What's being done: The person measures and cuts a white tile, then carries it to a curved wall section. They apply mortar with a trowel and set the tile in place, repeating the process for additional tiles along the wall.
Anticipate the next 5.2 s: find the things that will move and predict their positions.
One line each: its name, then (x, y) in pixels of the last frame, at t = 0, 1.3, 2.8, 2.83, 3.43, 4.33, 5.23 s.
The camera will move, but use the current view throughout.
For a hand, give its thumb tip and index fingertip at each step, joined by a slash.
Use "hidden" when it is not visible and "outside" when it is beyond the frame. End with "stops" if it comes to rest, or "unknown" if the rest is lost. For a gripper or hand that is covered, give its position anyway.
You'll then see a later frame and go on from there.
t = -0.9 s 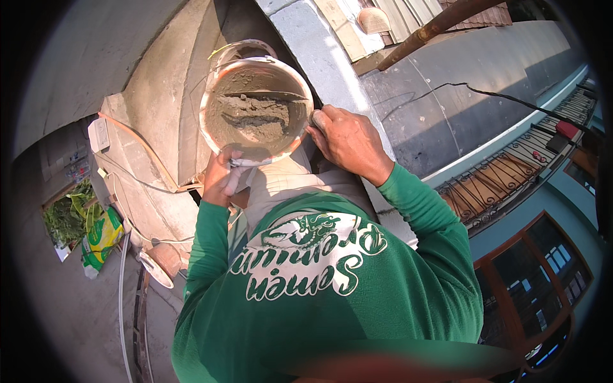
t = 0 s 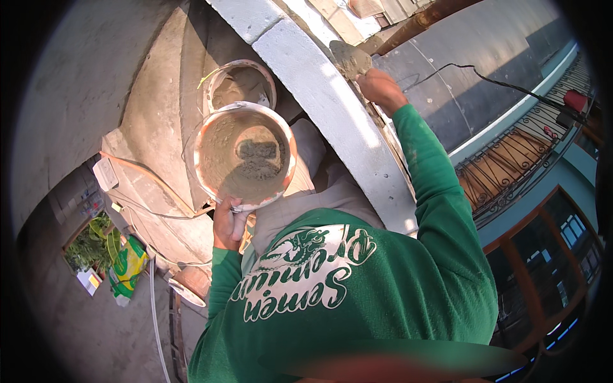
white and orange mortar bucket: (244, 156) (242, 169) (243, 174) (244, 174) (272, 156) (261, 180) (219, 188)
pointed trowel with wooden handle: (351, 60) (315, 10) (349, 73) (350, 75) (405, 87) (273, 176) (228, 187)
left hand: (235, 200)/(237, 189) (232, 208)/(233, 206) (238, 222)/(239, 214) (239, 223)/(239, 216) (259, 201)/(256, 189) (261, 224)/(259, 220) (230, 210)/(231, 208)
right hand: (355, 76)/(368, 84) (330, 19)/(337, 27) (369, 83)/(373, 89) (371, 86)/(375, 93) (419, 125)/(419, 139) (301, 217)/(305, 207) (318, 212)/(322, 207)

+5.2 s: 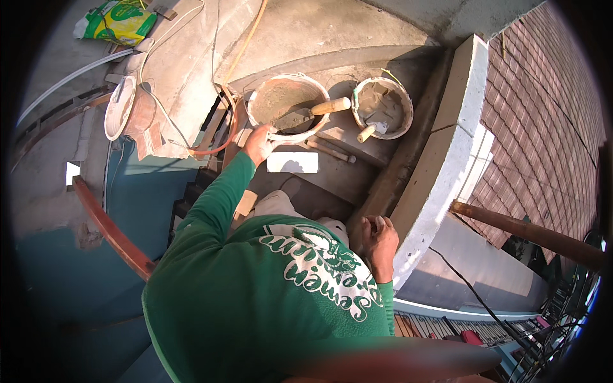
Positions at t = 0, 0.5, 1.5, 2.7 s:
white and orange mortar bucket: (287, 106) (280, 42) (273, 32) (273, 32)
left hand: (271, 126)/(271, 127) (272, 34)/(275, 35) (266, 184)/(258, 180) (278, 162)/(276, 143)
right hand: (366, 219)/(369, 220) (330, 250)/(334, 252) (329, 249)/(330, 253) (371, 142)/(373, 152)

